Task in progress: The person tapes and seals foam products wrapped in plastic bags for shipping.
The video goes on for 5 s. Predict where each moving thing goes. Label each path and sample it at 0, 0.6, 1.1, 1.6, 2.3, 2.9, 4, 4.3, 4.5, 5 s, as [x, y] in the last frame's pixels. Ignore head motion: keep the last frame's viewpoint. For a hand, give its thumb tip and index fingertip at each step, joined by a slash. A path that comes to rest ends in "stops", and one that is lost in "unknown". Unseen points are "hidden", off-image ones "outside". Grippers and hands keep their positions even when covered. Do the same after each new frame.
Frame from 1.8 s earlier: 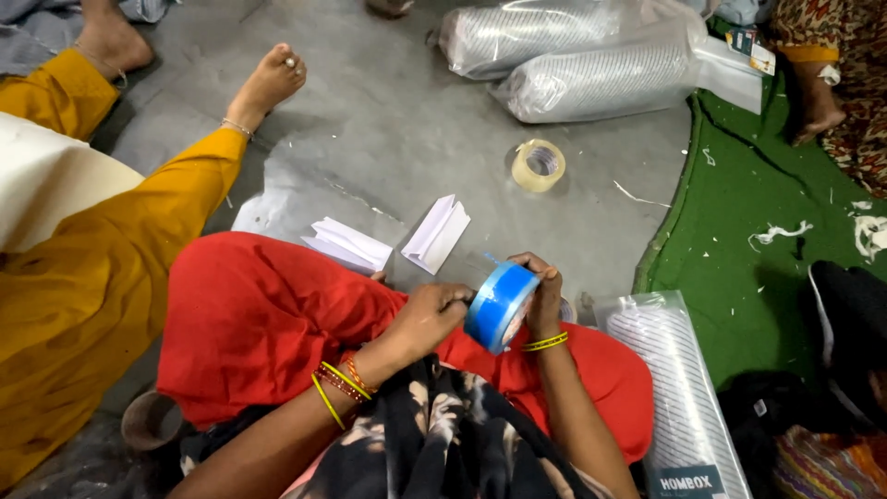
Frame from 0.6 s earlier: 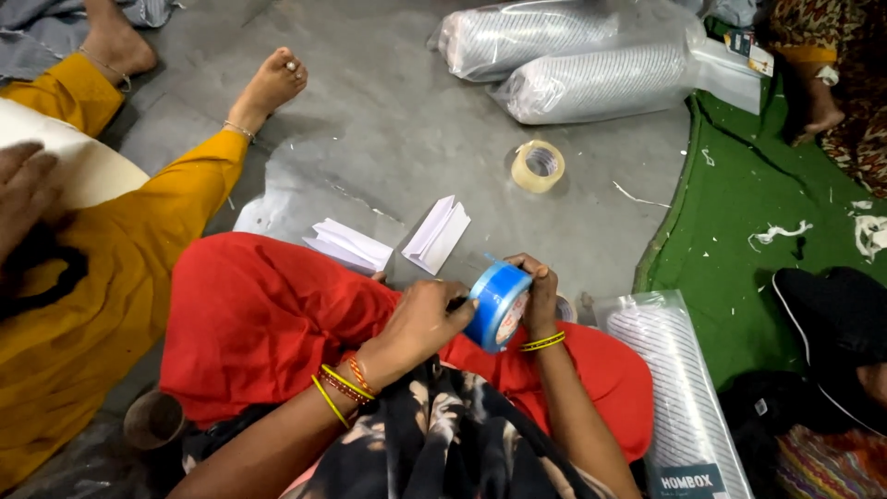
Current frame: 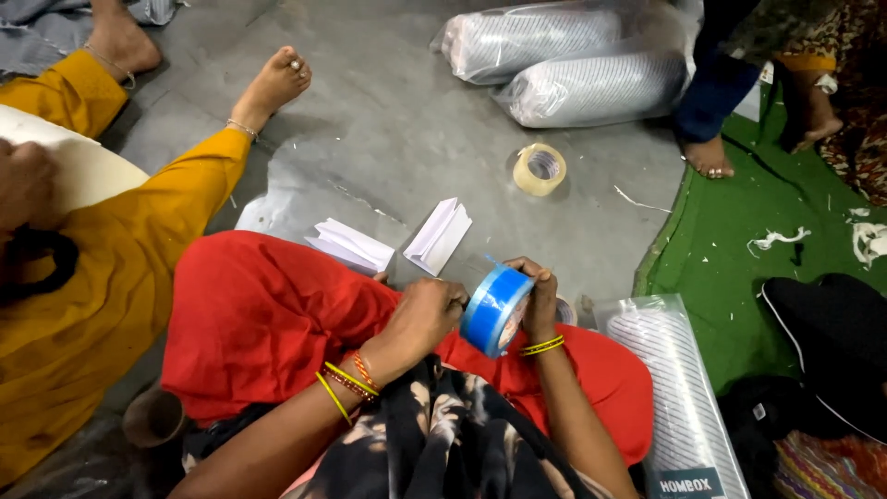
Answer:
blue tape roll: [496, 309] [498, 307] [488, 311] [460, 202] [430, 190] [431, 200] [397, 211] [396, 213] [395, 213] [405, 206]
left hand: [456, 308]/[461, 302] [457, 305]/[465, 297] [475, 263]/[522, 286] [467, 194]/[509, 206] [439, 195]/[503, 191] [454, 218]/[505, 224] [412, 243]/[459, 185] [412, 246]/[458, 194] [405, 247]/[456, 185] [433, 237]/[492, 203]
right hand: [551, 273]/[504, 274] [551, 273]/[508, 273] [538, 324]/[484, 262] [504, 239]/[506, 222] [476, 260]/[476, 245] [466, 241]/[474, 226] [464, 249]/[473, 232] [465, 252]/[469, 236] [471, 254]/[475, 242] [475, 242]/[470, 225]

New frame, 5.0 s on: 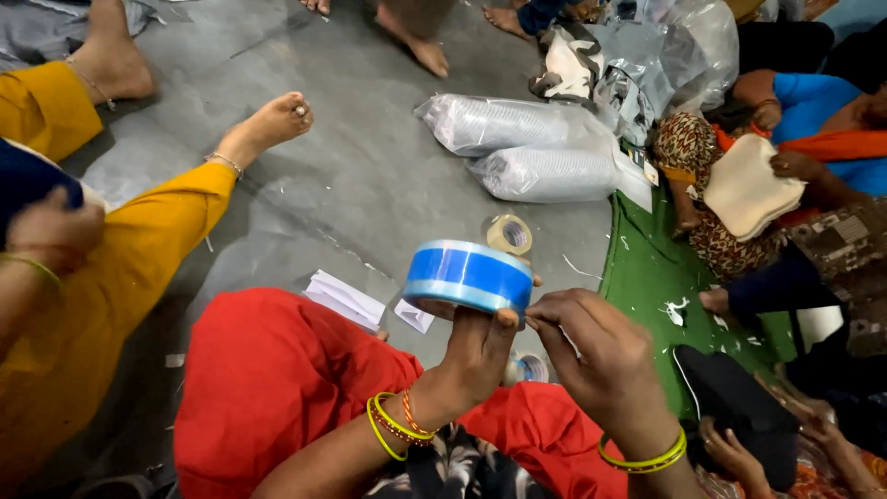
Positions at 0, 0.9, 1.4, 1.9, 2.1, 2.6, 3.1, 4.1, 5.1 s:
blue tape roll: [468, 281] [477, 291] [483, 295] [489, 305] [492, 303] [544, 331] [544, 331] [532, 327] [476, 274]
left hand: [507, 315]/[530, 283] [509, 334]/[506, 292] [484, 272]/[523, 292] [463, 245]/[522, 280] [456, 242]/[523, 272] [558, 408]/[558, 357] [547, 372]/[538, 331] [511, 350]/[523, 326] [486, 269]/[472, 269]
right hand: [540, 321]/[540, 308] [527, 330]/[532, 312] [522, 353]/[530, 336] [518, 395]/[513, 380] [514, 382]/[529, 352] [609, 271]/[623, 260] [678, 272]/[699, 273] [792, 252]/[818, 255] [653, 303]/[650, 282]

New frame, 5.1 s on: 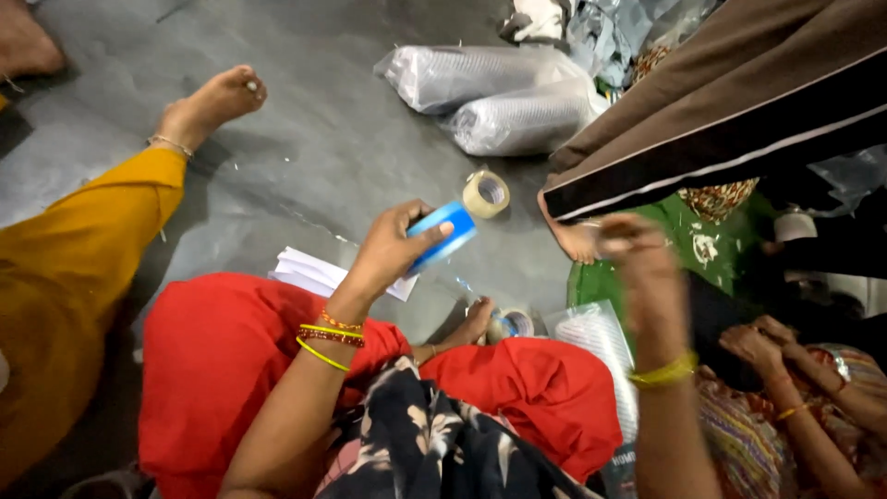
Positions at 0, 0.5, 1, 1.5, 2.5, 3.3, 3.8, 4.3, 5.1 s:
blue tape roll: [439, 234] [436, 238] [431, 234] [442, 232] [554, 314] [559, 310] [555, 313] [553, 317] [538, 319]
left hand: [449, 228]/[435, 229] [447, 230]/[433, 232] [441, 229]/[423, 223] [447, 231]/[439, 225] [524, 305]/[550, 289] [523, 320]/[548, 285] [502, 324]/[535, 293] [500, 331]/[537, 296] [517, 299]/[522, 314]
right hand: [622, 244]/[618, 223] [460, 322]/[463, 299] [462, 322]/[461, 312] [504, 309]/[500, 295] [657, 288]/[584, 269] [637, 262]/[576, 262] [635, 266]/[571, 267] [623, 262]/[563, 269] [620, 269]/[556, 273]

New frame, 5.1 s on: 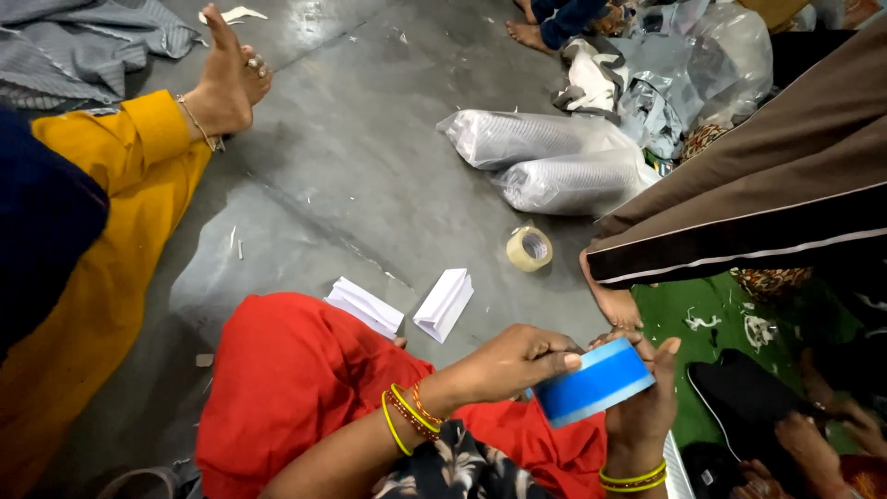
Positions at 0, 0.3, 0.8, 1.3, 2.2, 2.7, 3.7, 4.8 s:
blue tape roll: [593, 383] [592, 388] [592, 362] [545, 305] [544, 304] [540, 303] [540, 303] [549, 309]
left hand: [578, 358]/[579, 374] [581, 389]/[575, 386] [596, 400]/[603, 350] [584, 365]/[569, 325] [591, 369]/[570, 321] [588, 366]/[565, 319] [588, 372]/[572, 320] [590, 380]/[580, 329]
right hand: [684, 346]/[613, 339] [680, 343]/[610, 340] [674, 324]/[626, 308] [596, 354]/[607, 325] [594, 362]/[602, 324] [592, 351]/[602, 317] [595, 349]/[596, 325] [607, 348]/[605, 331]

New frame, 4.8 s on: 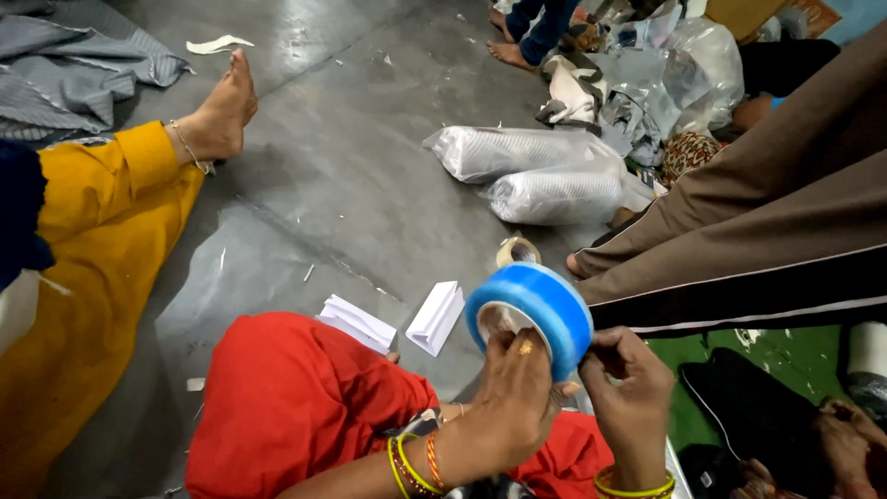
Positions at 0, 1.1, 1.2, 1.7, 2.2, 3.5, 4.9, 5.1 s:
blue tape roll: [528, 320] [527, 315] [528, 317] [526, 316] [521, 314] [518, 306] [524, 302] [527, 312]
left hand: [569, 389]/[556, 339] [572, 381]/[560, 333] [571, 381]/[555, 331] [570, 383]/[558, 332] [567, 378]/[552, 322] [565, 371]/[546, 316] [547, 373]/[548, 332] [568, 377]/[551, 330]
right hand: [586, 356]/[585, 340] [587, 356]/[596, 325] [590, 354]/[595, 324] [586, 359]/[588, 328] [579, 357]/[586, 317] [573, 357]/[585, 325] [590, 342]/[593, 328] [578, 350]/[585, 335]

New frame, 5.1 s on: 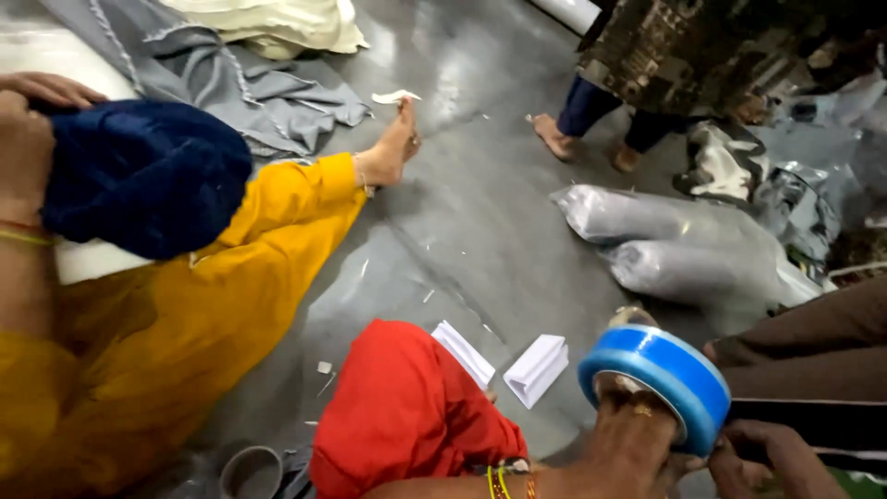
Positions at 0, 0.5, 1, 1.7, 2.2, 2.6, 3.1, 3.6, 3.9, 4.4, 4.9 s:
blue tape roll: [654, 385] [655, 384] [649, 384] [645, 378] [647, 385] [654, 376] [637, 365] [635, 368] [646, 366] [651, 369] [642, 361]
left hand: [697, 469]/[681, 411] [696, 466]/[684, 421] [699, 463]/[686, 418] [694, 458]/[681, 416] [681, 469]/[678, 421] [694, 460]/[689, 414] [673, 447]/[671, 393] [683, 447]/[679, 396] [687, 449]/[683, 397] [695, 454]/[691, 415] [692, 438]/[689, 392]
right hand: [713, 444]/[724, 430] [729, 449]/[737, 430] [732, 437]/[738, 419] [724, 439]/[729, 423] [716, 460]/[716, 443] [725, 442]/[741, 429] [727, 425]/[743, 412] [717, 424]/[732, 409] [723, 429]/[735, 413] [718, 421]/[741, 418] [775, 420]/[788, 414]

